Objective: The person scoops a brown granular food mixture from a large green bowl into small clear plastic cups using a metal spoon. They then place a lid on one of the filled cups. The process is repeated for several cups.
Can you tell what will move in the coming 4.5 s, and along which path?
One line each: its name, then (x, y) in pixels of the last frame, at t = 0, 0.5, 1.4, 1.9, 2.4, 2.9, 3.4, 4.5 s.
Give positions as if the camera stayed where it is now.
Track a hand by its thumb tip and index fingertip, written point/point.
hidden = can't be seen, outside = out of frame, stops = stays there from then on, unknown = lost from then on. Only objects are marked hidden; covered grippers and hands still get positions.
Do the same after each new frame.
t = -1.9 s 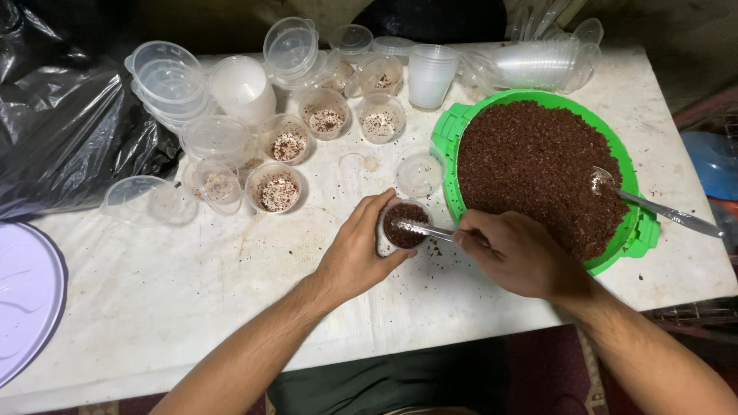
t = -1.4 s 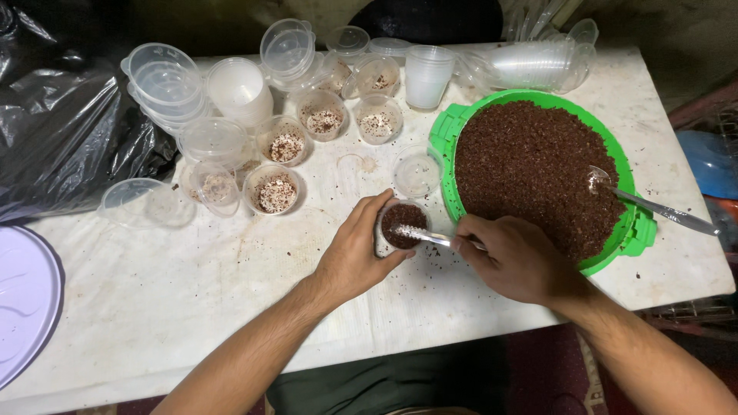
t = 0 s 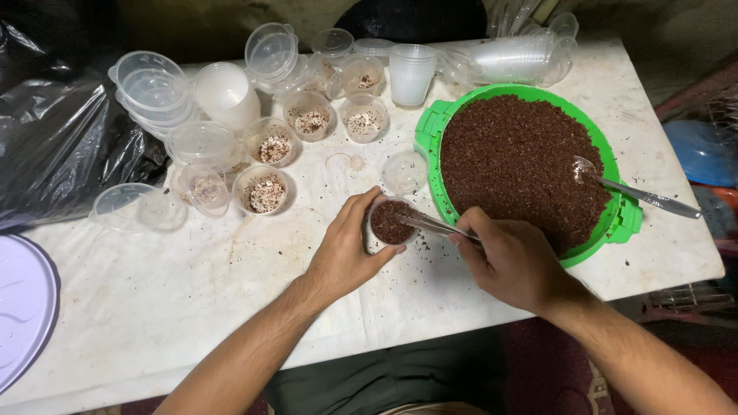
metal tongs: (444, 229) (434, 245) (531, 211) (522, 217) (526, 211) (538, 205) (455, 223) (436, 232)
left hand: (397, 247)/(375, 189) (397, 245)/(375, 188) (412, 256)/(366, 182) (479, 268)/(479, 250) (482, 266)/(480, 248) (434, 187)/(453, 166) (322, 196)/(344, 160) (387, 257)/(379, 192)
right hand: (463, 238)/(466, 240) (436, 264)/(444, 246) (547, 230)/(550, 207) (529, 229)/(536, 223) (537, 218)/(534, 217) (556, 214)/(549, 226) (479, 230)/(467, 234) (448, 237)/(440, 227)

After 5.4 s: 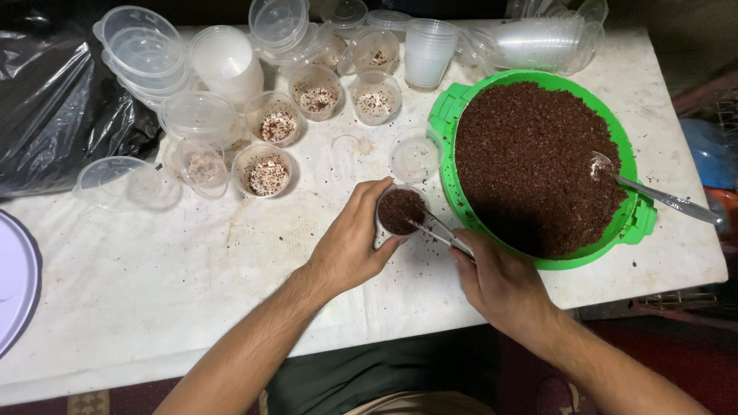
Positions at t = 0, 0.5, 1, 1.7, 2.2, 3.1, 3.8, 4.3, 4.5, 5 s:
metal tongs: (446, 236) (450, 224) (449, 215) (446, 210) (438, 234) (441, 230) (449, 240) (448, 237) (454, 233) (452, 230)
right hand: (450, 255)/(452, 233) (472, 239)/(464, 230) (468, 228)/(461, 225) (467, 222)/(461, 219) (458, 243)/(452, 239) (456, 241)/(452, 232) (454, 261)/(460, 242) (451, 256)/(457, 239) (460, 256)/(467, 239) (464, 251)/(469, 234)

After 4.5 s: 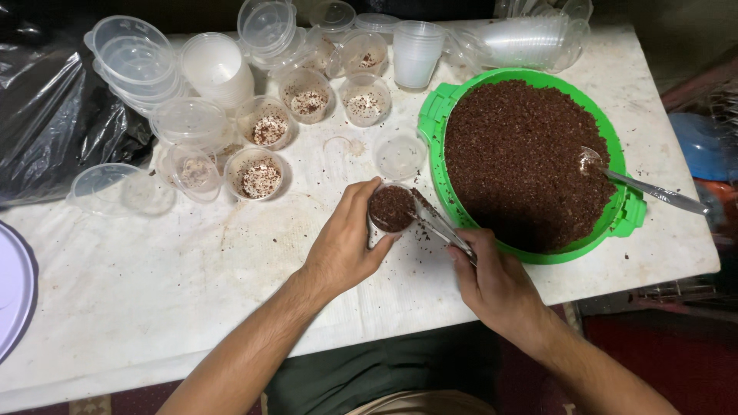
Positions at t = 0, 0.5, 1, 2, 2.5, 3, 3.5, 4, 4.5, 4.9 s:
metal tongs: (446, 231) (445, 227) (445, 227) (552, 233) (560, 244) stops
clear lidded cup of brown granules: (391, 209) (388, 206) (387, 206) (402, 205) (397, 208) (383, 206) (369, 201) (375, 205) stops
left hand: (391, 232)/(377, 178) (390, 229)/(373, 175) (388, 232)/(371, 175) (494, 254)/(498, 212) (408, 211)/(401, 169) (382, 234)/(349, 166) (368, 232)/(349, 162) (353, 214)/(357, 165) (352, 205)/(371, 183) (352, 204)/(369, 181)
right hand: (453, 253)/(459, 236) (456, 248)/(462, 231) (454, 249)/(459, 232) (552, 243)/(566, 231) (477, 220)/(483, 189) (420, 153)/(409, 117) (393, 218)/(368, 212) (389, 226)/(373, 193) (388, 222)/(382, 180) (389, 223)/(380, 177)

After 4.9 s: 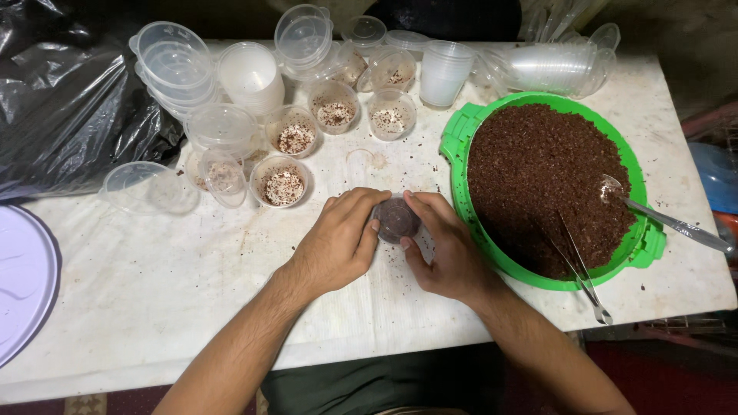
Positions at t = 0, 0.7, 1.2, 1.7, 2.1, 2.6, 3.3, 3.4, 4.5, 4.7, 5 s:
left hand: (374, 219)/(392, 197) (373, 218)/(393, 197) (372, 216)/(395, 198) (387, 236)/(394, 197) (385, 236)/(393, 197) (382, 235)/(393, 197) (380, 241)/(391, 199) (379, 238)/(390, 198) (376, 223)/(397, 204) stops
right hand: (408, 239)/(402, 193) (409, 238)/(409, 200) (409, 233)/(407, 203) (421, 226)/(405, 200) (414, 230)/(406, 199) (403, 243)/(407, 199) (394, 248)/(408, 200) stops

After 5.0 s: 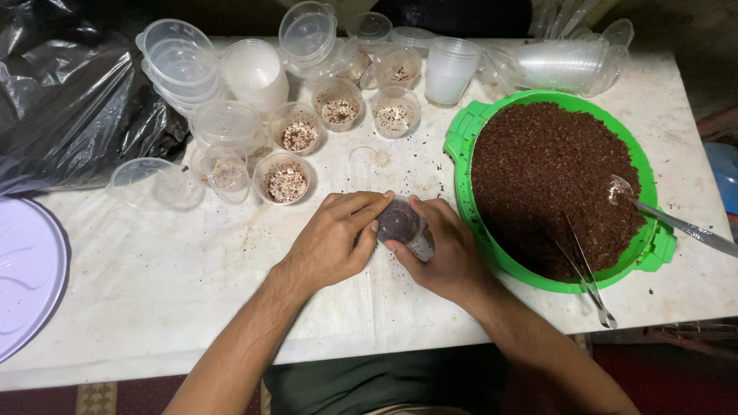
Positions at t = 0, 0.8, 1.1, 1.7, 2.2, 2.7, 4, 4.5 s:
left hand: (377, 220)/(394, 200) (379, 216)/(393, 200) (369, 214)/(393, 198) (376, 208)/(385, 198) (374, 222)/(384, 206) stops

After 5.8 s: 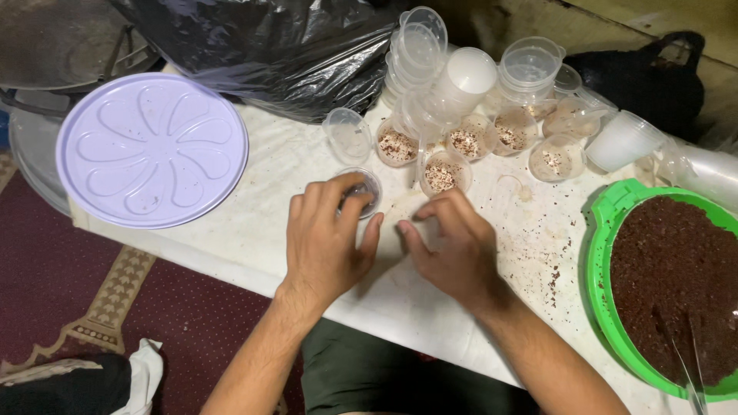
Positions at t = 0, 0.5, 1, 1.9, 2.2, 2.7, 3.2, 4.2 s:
clear lidded cup with white bits: (443, 175) (450, 185) (516, 269) (520, 276) (517, 273) (523, 275) stops
left hand: (378, 217)/(369, 197) (443, 245)/(437, 244) (503, 307)/(481, 303) (521, 243)/(514, 233) (516, 222)/(509, 194) (528, 222)/(512, 196) (525, 240)/(519, 196) (519, 241)/(526, 172)
right hand: (404, 223)/(416, 218) (438, 206)/(479, 185) (501, 299)/(547, 273) (504, 296)/(565, 264) (503, 296)/(564, 264) (499, 298)/(564, 261) (506, 289)/(565, 258) (503, 290)/(566, 259)

